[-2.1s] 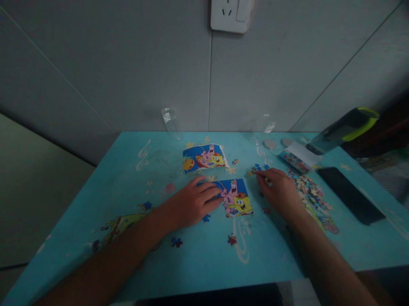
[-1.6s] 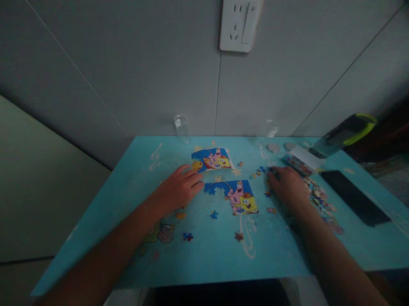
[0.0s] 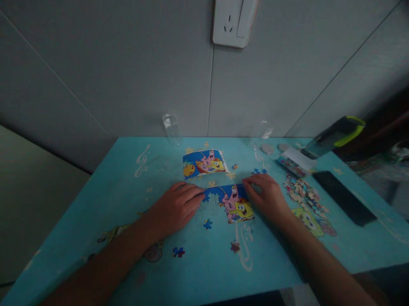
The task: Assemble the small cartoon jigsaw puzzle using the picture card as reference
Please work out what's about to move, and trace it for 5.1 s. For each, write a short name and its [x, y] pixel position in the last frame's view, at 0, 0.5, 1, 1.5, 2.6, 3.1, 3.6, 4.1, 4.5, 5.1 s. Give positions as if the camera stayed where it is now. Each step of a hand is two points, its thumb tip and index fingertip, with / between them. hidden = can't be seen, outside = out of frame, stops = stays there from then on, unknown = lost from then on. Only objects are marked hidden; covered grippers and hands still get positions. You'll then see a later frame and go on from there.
blue jigsaw piece: [208, 224] [208, 224] [208, 224] [208, 224] [209, 225] [209, 225] [212, 224] [214, 229] [208, 199] [208, 202]
left hand: [198, 204]/[207, 198] [198, 206]/[205, 202] [197, 205]/[205, 200] [188, 194]/[194, 189] [192, 198]/[198, 193] [177, 184]/[182, 180] [185, 189]/[190, 186] [186, 192]/[192, 189] [193, 203]/[202, 197] [194, 210]/[205, 203]
right hand: [247, 184]/[243, 185] [264, 175]/[263, 174] [260, 174]/[260, 173] [240, 193]/[237, 191] [214, 226]/[211, 223] [214, 227]/[213, 223] [217, 225]/[212, 219] [220, 226]/[219, 228] [213, 201]/[211, 200] [214, 203]/[215, 198]

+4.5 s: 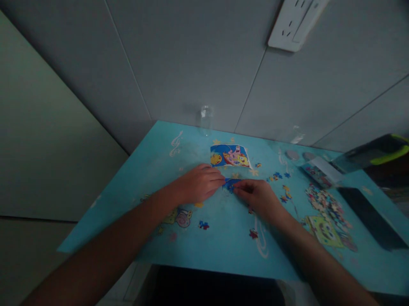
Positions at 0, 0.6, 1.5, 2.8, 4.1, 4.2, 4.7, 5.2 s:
blue jigsaw piece: [231, 188] [230, 191] [230, 190] [231, 194] [229, 197] [226, 200] [223, 210] [219, 213]
right hand: [236, 190]/[233, 190] [236, 193]/[237, 189] [238, 196]/[233, 197] [232, 198]/[233, 192] [233, 201]/[233, 202] [232, 203]/[230, 205] [228, 211]/[228, 213] [225, 214]/[228, 216]

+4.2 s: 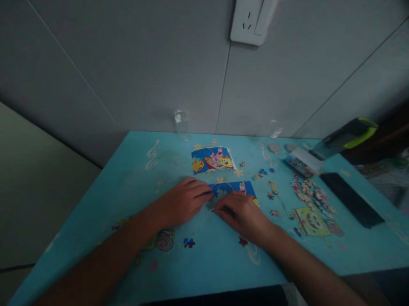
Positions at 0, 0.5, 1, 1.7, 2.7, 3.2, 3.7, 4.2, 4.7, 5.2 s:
blue jigsaw piece: [212, 209] [211, 220] [207, 224] [207, 230] stops
left hand: [205, 203]/[215, 197] [201, 201]/[215, 197] [200, 201]/[214, 198] [201, 201]/[212, 198] [190, 184]/[198, 179] [185, 182]/[193, 175] [198, 193]/[206, 189] stops
right hand: [219, 212]/[217, 213] [215, 221]/[216, 223] [212, 226]/[216, 226] [211, 228]/[214, 226] [235, 192]/[230, 189] [238, 190]/[232, 186] [250, 181]/[244, 177] [249, 182]/[242, 178] [246, 184]/[240, 180] [258, 213]/[251, 206]

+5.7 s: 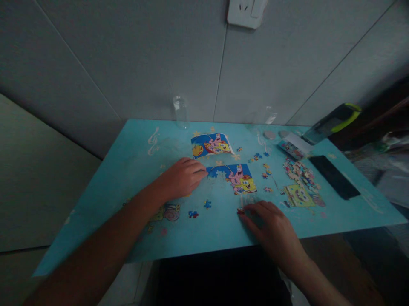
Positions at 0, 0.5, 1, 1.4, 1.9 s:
red jigsaw piece: [241, 212] [239, 211] [235, 211] [249, 204] [256, 203]
right hand: [245, 215]/[244, 213] [244, 214]/[243, 213] [241, 214]/[235, 212] [255, 207]/[249, 205] [262, 204]/[256, 205]

